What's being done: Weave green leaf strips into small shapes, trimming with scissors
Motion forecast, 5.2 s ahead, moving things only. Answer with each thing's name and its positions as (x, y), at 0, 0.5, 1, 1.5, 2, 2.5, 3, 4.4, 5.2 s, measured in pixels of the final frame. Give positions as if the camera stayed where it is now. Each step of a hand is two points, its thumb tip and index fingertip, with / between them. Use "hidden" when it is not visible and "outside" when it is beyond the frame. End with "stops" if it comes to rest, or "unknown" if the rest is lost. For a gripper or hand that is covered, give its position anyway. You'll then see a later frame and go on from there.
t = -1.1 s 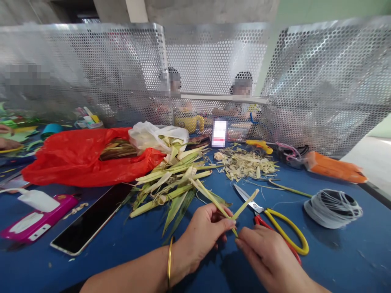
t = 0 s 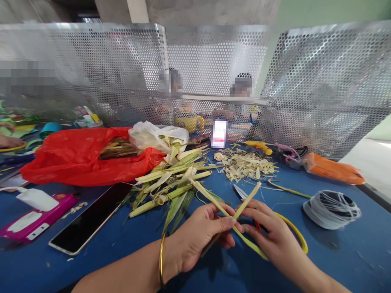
woven green leaf strips: (233, 222) (244, 242) (245, 244) (245, 239) (238, 231) (244, 266) (234, 228) (235, 229) (222, 213)
left hand: (241, 221)/(236, 216) (249, 238)/(253, 242) (250, 242)/(256, 247) (251, 237)/(254, 249) (243, 228)/(243, 233) (247, 273)/(243, 292) (235, 222)/(242, 238) (251, 235)/(248, 225) (233, 213)/(226, 207)
right hand: (243, 223)/(235, 215) (245, 231)/(237, 235) (244, 233)/(235, 235) (240, 230)/(236, 239) (245, 221)/(237, 219) (242, 236)/(239, 233) (252, 238)/(244, 240) (244, 246)/(235, 250) (242, 242)/(227, 238)

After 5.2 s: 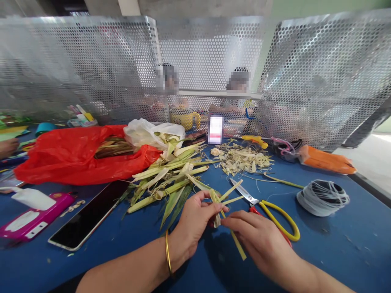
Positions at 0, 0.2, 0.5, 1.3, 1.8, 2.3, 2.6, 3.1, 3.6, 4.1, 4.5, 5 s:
woven green leaf strips: (218, 204) (226, 214) (234, 219) (225, 206) (226, 212) (228, 214) (231, 216) (234, 221) (249, 245) (246, 241) (233, 207) (232, 211)
left hand: (228, 204)/(222, 199) (237, 217)/(231, 214) (239, 221)/(240, 223) (229, 207)/(224, 201) (232, 212)/(226, 204) (232, 216)/(226, 210) (236, 215)/(229, 212) (237, 227)/(236, 217) (247, 251)/(248, 259) (256, 253)/(245, 258) (246, 214)/(238, 221) (243, 217)/(234, 225)
right hand: (237, 230)/(223, 228) (240, 228)/(230, 229) (243, 215)/(240, 222) (237, 225)/(229, 229) (245, 218)/(237, 217) (234, 215)/(235, 226) (233, 217)/(237, 218) (235, 216)/(237, 223) (242, 206)/(245, 217) (247, 200)/(246, 215) (242, 206)/(237, 210) (246, 204)/(242, 209)

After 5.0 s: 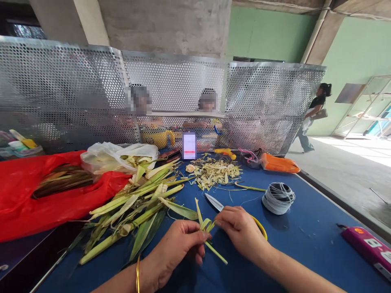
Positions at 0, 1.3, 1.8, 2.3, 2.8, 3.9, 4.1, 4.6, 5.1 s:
woven green leaf strips: (205, 228) (200, 221) (200, 226) (213, 265) (213, 258) (201, 234) (205, 234) (199, 214) (204, 222)
left hand: (214, 232)/(207, 244) (205, 212)/(206, 222) (208, 223)/(206, 225) (223, 253)/(226, 273) (221, 250)/(223, 269) (209, 220)/(204, 243) (213, 228)/(205, 245) (204, 215)/(206, 219) (212, 229)/(212, 227)
right hand: (217, 218)/(215, 224) (214, 240)/(208, 229) (211, 240)/(218, 257) (209, 235)/(210, 240) (212, 219)/(214, 230) (211, 253)/(203, 248) (215, 246)/(209, 254) (223, 227)/(218, 217) (211, 262)/(209, 274)

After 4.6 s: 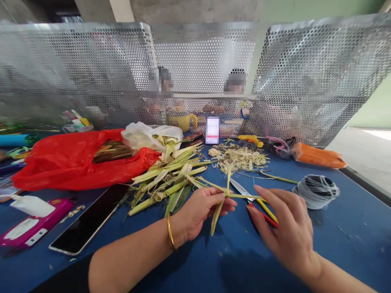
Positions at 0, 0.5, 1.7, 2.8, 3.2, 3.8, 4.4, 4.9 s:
woven green leaf strips: (227, 194) (231, 202) (224, 198) (243, 249) (242, 246) (232, 214) (236, 219) (234, 215)
left hand: (232, 195)/(233, 200) (241, 210)/(239, 208) (236, 199)/(235, 200) (254, 248)/(245, 268) (250, 232)/(240, 259) (236, 202)/(237, 225) (237, 217)/(238, 240) (240, 205)/(244, 212)
right hand: (253, 209)/(249, 199) (238, 237)/(234, 247) (243, 221)/(248, 233) (234, 221)/(243, 231) (241, 223)/(245, 229) (244, 217)/(246, 209) (244, 221)/(242, 223) (245, 232)/(236, 226)

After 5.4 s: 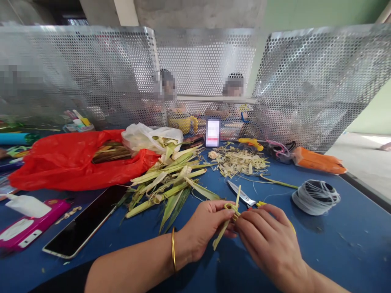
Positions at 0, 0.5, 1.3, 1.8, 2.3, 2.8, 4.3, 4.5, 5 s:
woven green leaf strips: (233, 212) (233, 213) (228, 207) (230, 213) (235, 215) (226, 204) (233, 221) (234, 224) (238, 232)
left hand: (241, 213)/(244, 213) (244, 219)/(247, 213) (234, 211)/(233, 199) (234, 214)/(233, 204) (244, 225)/(243, 218) (231, 206)/(230, 202) (235, 224)/(232, 223) (236, 227)/(235, 228) (237, 233)/(237, 230)
right hand: (242, 227)/(236, 227) (233, 243)/(224, 241) (238, 208)/(242, 221) (244, 222)/(235, 222) (240, 211)/(249, 224) (242, 212)/(240, 212) (234, 222)/(232, 216) (231, 220)/(233, 225) (234, 218)/(240, 225)

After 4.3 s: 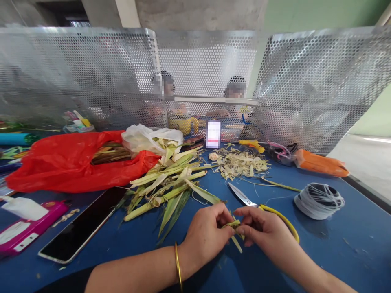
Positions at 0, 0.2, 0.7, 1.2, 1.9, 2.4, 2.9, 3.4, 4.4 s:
woven green leaf strips: (234, 225) (235, 228) (239, 237) (247, 251) (235, 228) (233, 221) (232, 214) (233, 215) (227, 209)
left hand: (236, 229)/(233, 227) (237, 232)/(236, 233) (238, 238)/(238, 235) (248, 259)/(244, 264) (249, 232)/(237, 243) (245, 227)/(232, 239) (243, 217)/(238, 228) (246, 218)/(237, 229) (236, 206)/(234, 210)
right hand: (235, 226)/(233, 220) (233, 225)/(234, 229) (236, 223)/(242, 229) (237, 217)/(244, 225) (240, 213)/(242, 222) (244, 207)/(248, 221) (237, 248)/(223, 235) (239, 245)/(226, 234) (240, 227)/(237, 219)

